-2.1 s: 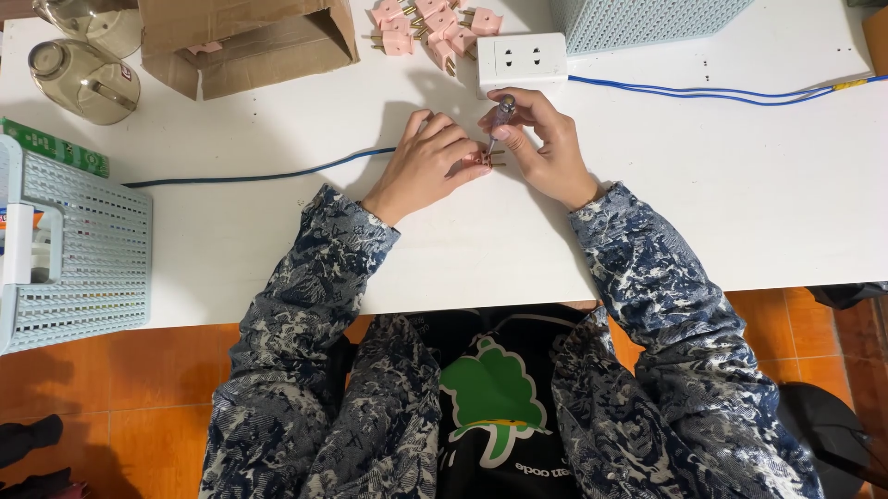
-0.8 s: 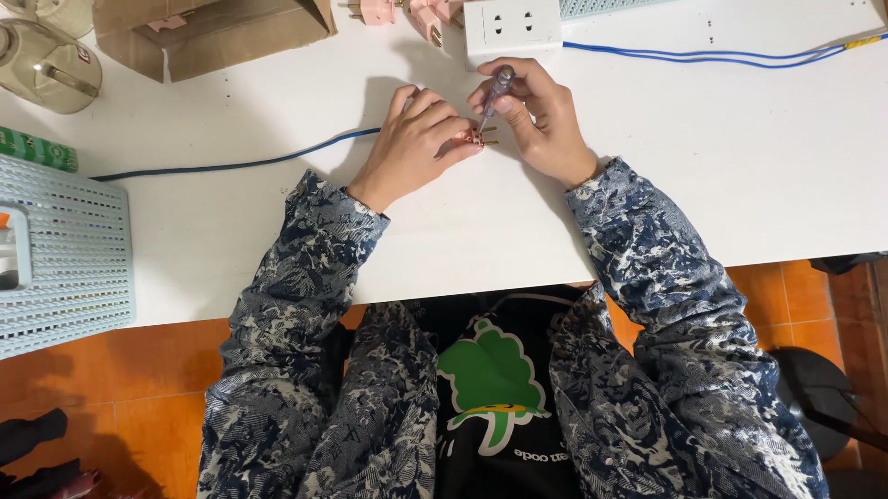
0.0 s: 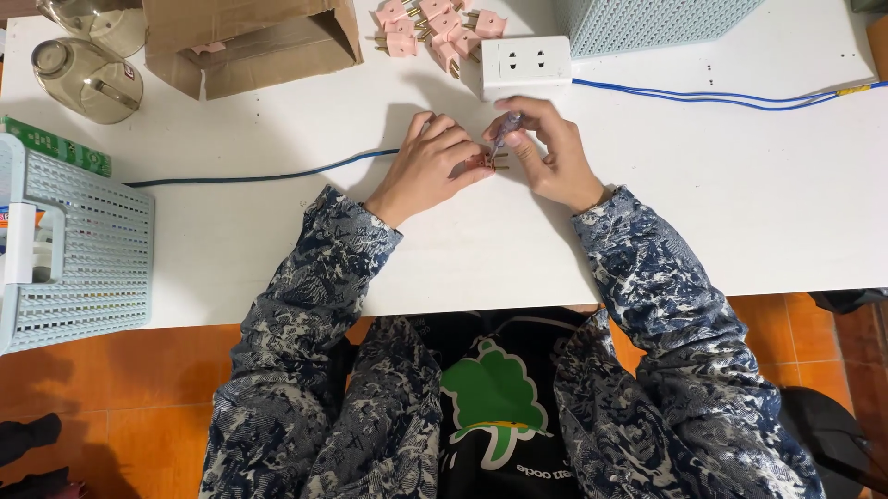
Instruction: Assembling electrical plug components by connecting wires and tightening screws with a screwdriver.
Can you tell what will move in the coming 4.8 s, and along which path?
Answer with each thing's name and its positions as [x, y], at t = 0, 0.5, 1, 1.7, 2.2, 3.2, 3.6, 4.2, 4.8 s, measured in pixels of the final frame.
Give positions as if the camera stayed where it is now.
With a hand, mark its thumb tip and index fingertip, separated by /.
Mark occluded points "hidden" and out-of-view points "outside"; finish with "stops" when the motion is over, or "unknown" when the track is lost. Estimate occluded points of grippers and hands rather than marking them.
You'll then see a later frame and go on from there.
right hand: [504, 133]/[496, 100] [501, 129]/[497, 106] [501, 132]/[501, 116] [505, 130]/[500, 98] [493, 139]/[491, 105] [490, 141]/[489, 114] [487, 150]/[490, 116] [488, 145]/[490, 110] [492, 144]/[493, 106]

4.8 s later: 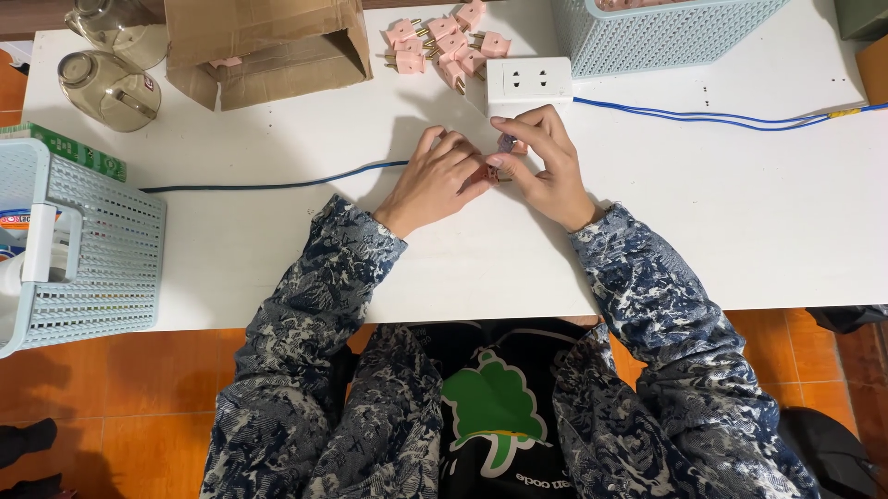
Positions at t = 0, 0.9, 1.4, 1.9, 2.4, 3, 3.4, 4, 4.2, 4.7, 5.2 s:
clear-handled screwdriver: [504, 147] [567, 98] [539, 113] [523, 123] stops
left hand: [494, 180]/[486, 164] [474, 153]/[469, 130] [480, 154]/[477, 130] [429, 150]/[412, 147] [426, 163]/[408, 166] [462, 154]/[455, 154] [464, 158]/[461, 158] [467, 161]/[463, 159] [468, 160]/[461, 161] stops
right hand: [496, 156]/[498, 120] [557, 99]/[585, 81] [543, 115]/[555, 91] [540, 129]/[531, 115] [537, 130]/[534, 124] [487, 158]/[485, 146] [485, 163]/[484, 158] stops

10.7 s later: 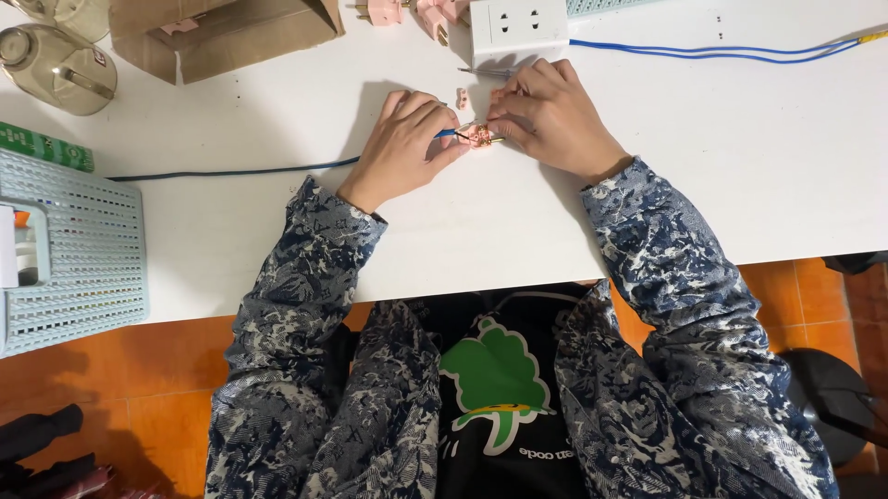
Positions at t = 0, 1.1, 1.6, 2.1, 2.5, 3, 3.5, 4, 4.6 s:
brass plug pin: [491, 128] [484, 117] [472, 127] stops
left hand: [467, 144]/[447, 137] [471, 145]/[443, 146] [456, 135]/[436, 147] [460, 138]/[448, 150] [456, 135]/[447, 149] [445, 127]/[443, 145] [442, 127]/[443, 145] [447, 132]/[447, 146] [446, 134]/[448, 147]
right hand: [490, 127]/[491, 116] [489, 125]/[490, 112] [474, 133]/[481, 127] stops

